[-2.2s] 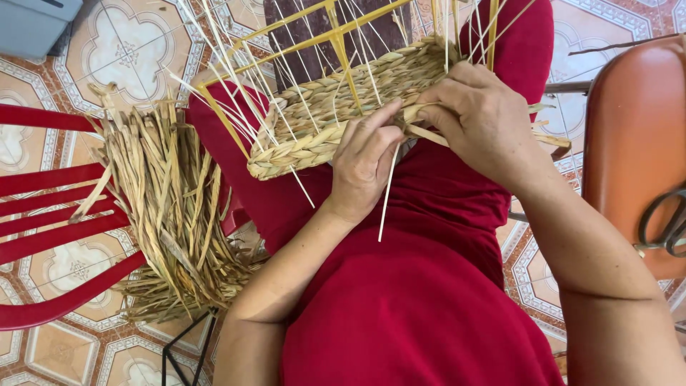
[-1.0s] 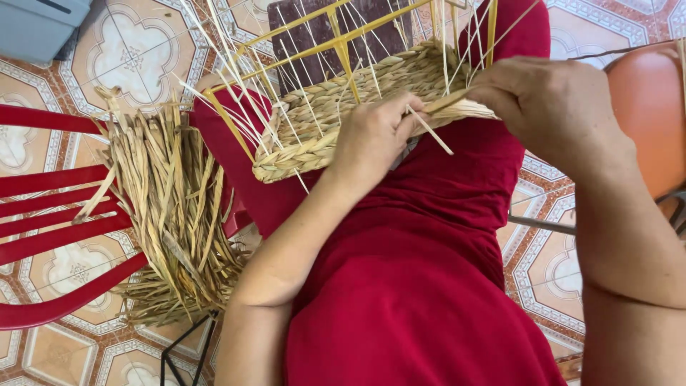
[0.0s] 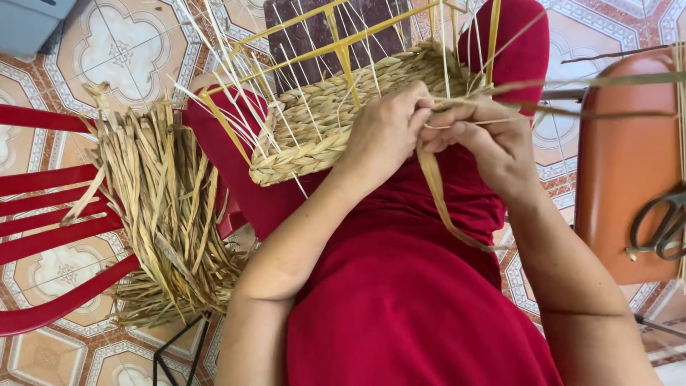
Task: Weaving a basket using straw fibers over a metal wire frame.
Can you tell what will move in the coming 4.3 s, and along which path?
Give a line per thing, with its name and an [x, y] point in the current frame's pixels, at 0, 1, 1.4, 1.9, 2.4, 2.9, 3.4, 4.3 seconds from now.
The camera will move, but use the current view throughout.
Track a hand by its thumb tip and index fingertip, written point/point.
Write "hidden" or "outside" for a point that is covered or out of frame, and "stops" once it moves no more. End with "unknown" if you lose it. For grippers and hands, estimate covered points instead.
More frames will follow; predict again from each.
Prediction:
left hand: [427, 106]/[421, 108] [423, 109]/[430, 87] [435, 106]/[423, 106] [436, 98]/[435, 97] [434, 102]/[432, 98] [438, 99]/[438, 102] [437, 97]/[445, 85] [458, 96]/[451, 93]
right hand: [466, 115]/[448, 113] [458, 156]/[466, 141] [467, 107]/[461, 100] [502, 86]/[491, 88] [460, 119]/[457, 106] [456, 116]/[459, 107] [493, 99]/[509, 92] [497, 93]/[507, 81]

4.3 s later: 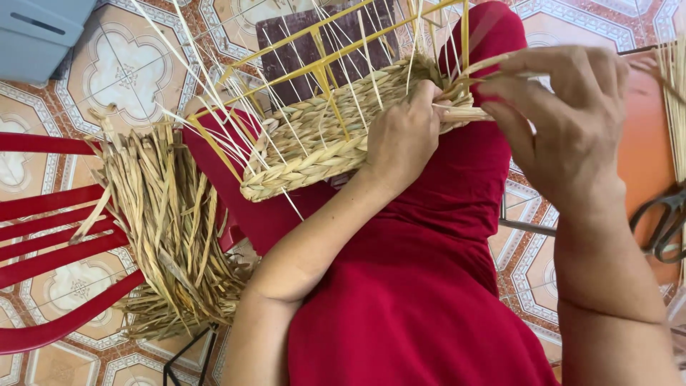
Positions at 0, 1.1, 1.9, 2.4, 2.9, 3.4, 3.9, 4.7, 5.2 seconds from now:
left hand: [444, 105]/[436, 103] [450, 103]/[452, 98] [468, 112]/[461, 104] [464, 109]/[449, 105] [456, 90]/[446, 106] [327, 79]/[336, 61] [285, 149]/[290, 136] [448, 113]/[464, 83] [443, 85]/[455, 84]
right hand: [476, 104]/[485, 93] [468, 105]/[475, 92] [497, 96]/[508, 89] [454, 76]/[463, 56] [492, 68]/[485, 51] [522, 51]/[509, 55] [550, 50]/[533, 61] [556, 57]/[542, 63] [579, 88]/[567, 81]

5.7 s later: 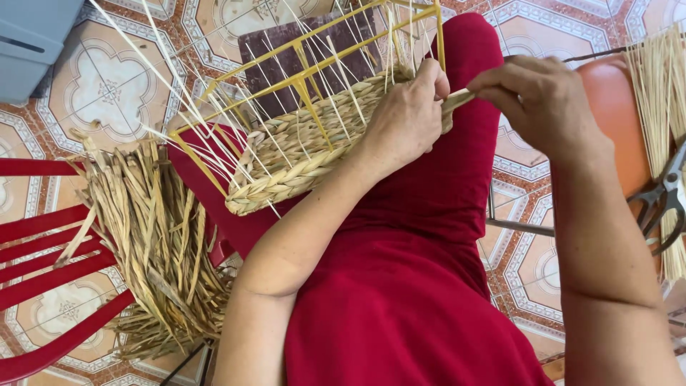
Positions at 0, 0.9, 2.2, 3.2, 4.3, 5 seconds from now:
woven straw basket on wire frame: [322, 118] [341, 45] [331, 132] [323, 134] [331, 126] [330, 132]
left hand: [435, 98]/[437, 90] [234, 26]/[231, 50] [261, 223]/[257, 216] [254, 217]/[259, 206] [284, 208]/[281, 209] [259, 225]/[258, 208]
right hand: [479, 89]/[484, 89] [530, 54]/outside [290, 212]/[271, 195] [305, 247]/[289, 228] [352, 203]/[319, 209] [398, 198]/[403, 182]

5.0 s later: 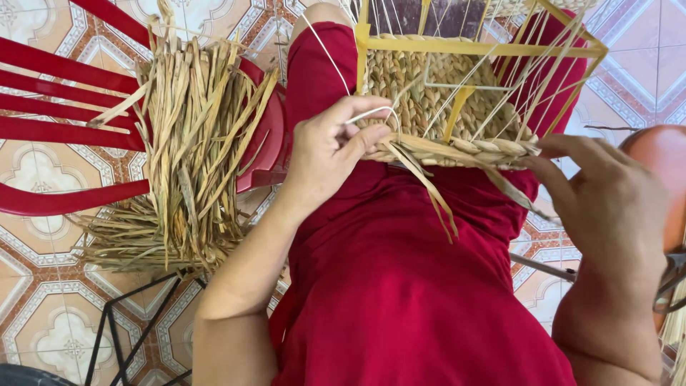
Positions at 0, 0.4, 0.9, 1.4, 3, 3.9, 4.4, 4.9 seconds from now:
long dried straw strand: hidden hidden hidden hidden hidden [349, 114] [536, 199] [519, 182]
left hand: [385, 131]/[389, 115] [407, 132]/[396, 99] [420, 141]/[415, 143] [408, 142]/[409, 135] [209, 133]/[193, 129] [283, 176]/[292, 178] [429, 220]/[431, 194] [437, 150]/[441, 136]
right hand: [529, 159]/[541, 146] [407, 176]/[431, 159] [442, 150]/[454, 130] [445, 140]/[441, 131] unknown

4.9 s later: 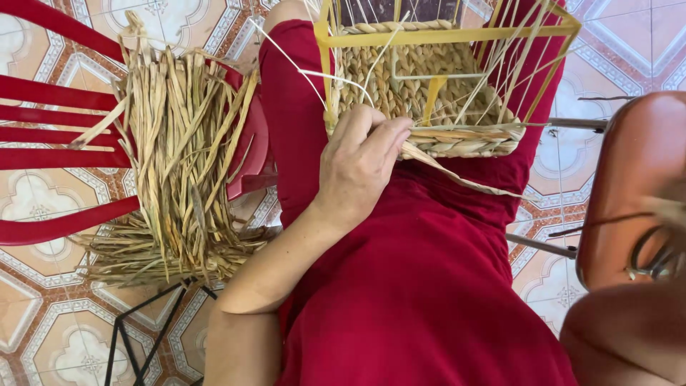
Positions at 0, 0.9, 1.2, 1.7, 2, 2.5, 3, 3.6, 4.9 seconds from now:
woven straw basket on wire frame: [427, 77] [422, 76] [422, 78] [419, 80] [421, 78] [418, 81] [420, 80] [415, 80] [412, 83]
long dried straw strand: [489, 163] [464, 139] [453, 142] [455, 139] [514, 134] [461, 112] [448, 83] [509, 133] [517, 123]
left hand: [406, 137]/[407, 122] [391, 143]/[383, 138] [398, 125]/[390, 115] [413, 131]/[406, 124] [419, 159]/[420, 133] [407, 140]/[396, 140] [413, 129]/[416, 122] [371, 112]/[381, 94] [433, 135]/[435, 124]

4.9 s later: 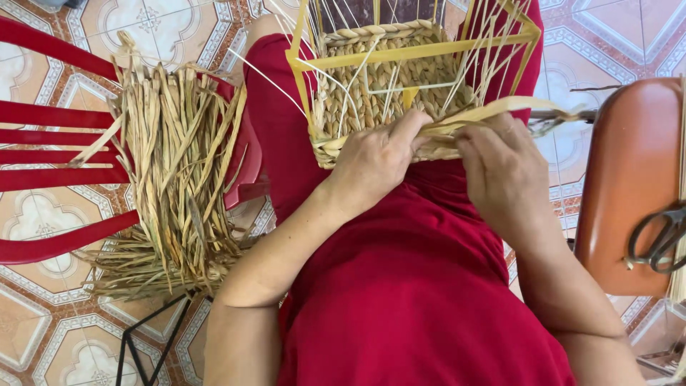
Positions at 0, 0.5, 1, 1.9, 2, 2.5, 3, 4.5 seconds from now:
left hand: [419, 136]/[420, 125] [404, 147]/[417, 134] [421, 139]/[433, 127] [434, 136]/[436, 130] [450, 146]/[447, 136] [430, 134]/[429, 126] [469, 137]/[474, 119] [472, 138]/[465, 133]
right hand: [460, 148]/[452, 130] [451, 145]/[454, 138] [469, 158]/[490, 138] [477, 177]/[478, 175] [489, 164]/[488, 167] [473, 117]/[477, 119] [511, 137]/[533, 120] [504, 133]/[512, 122]

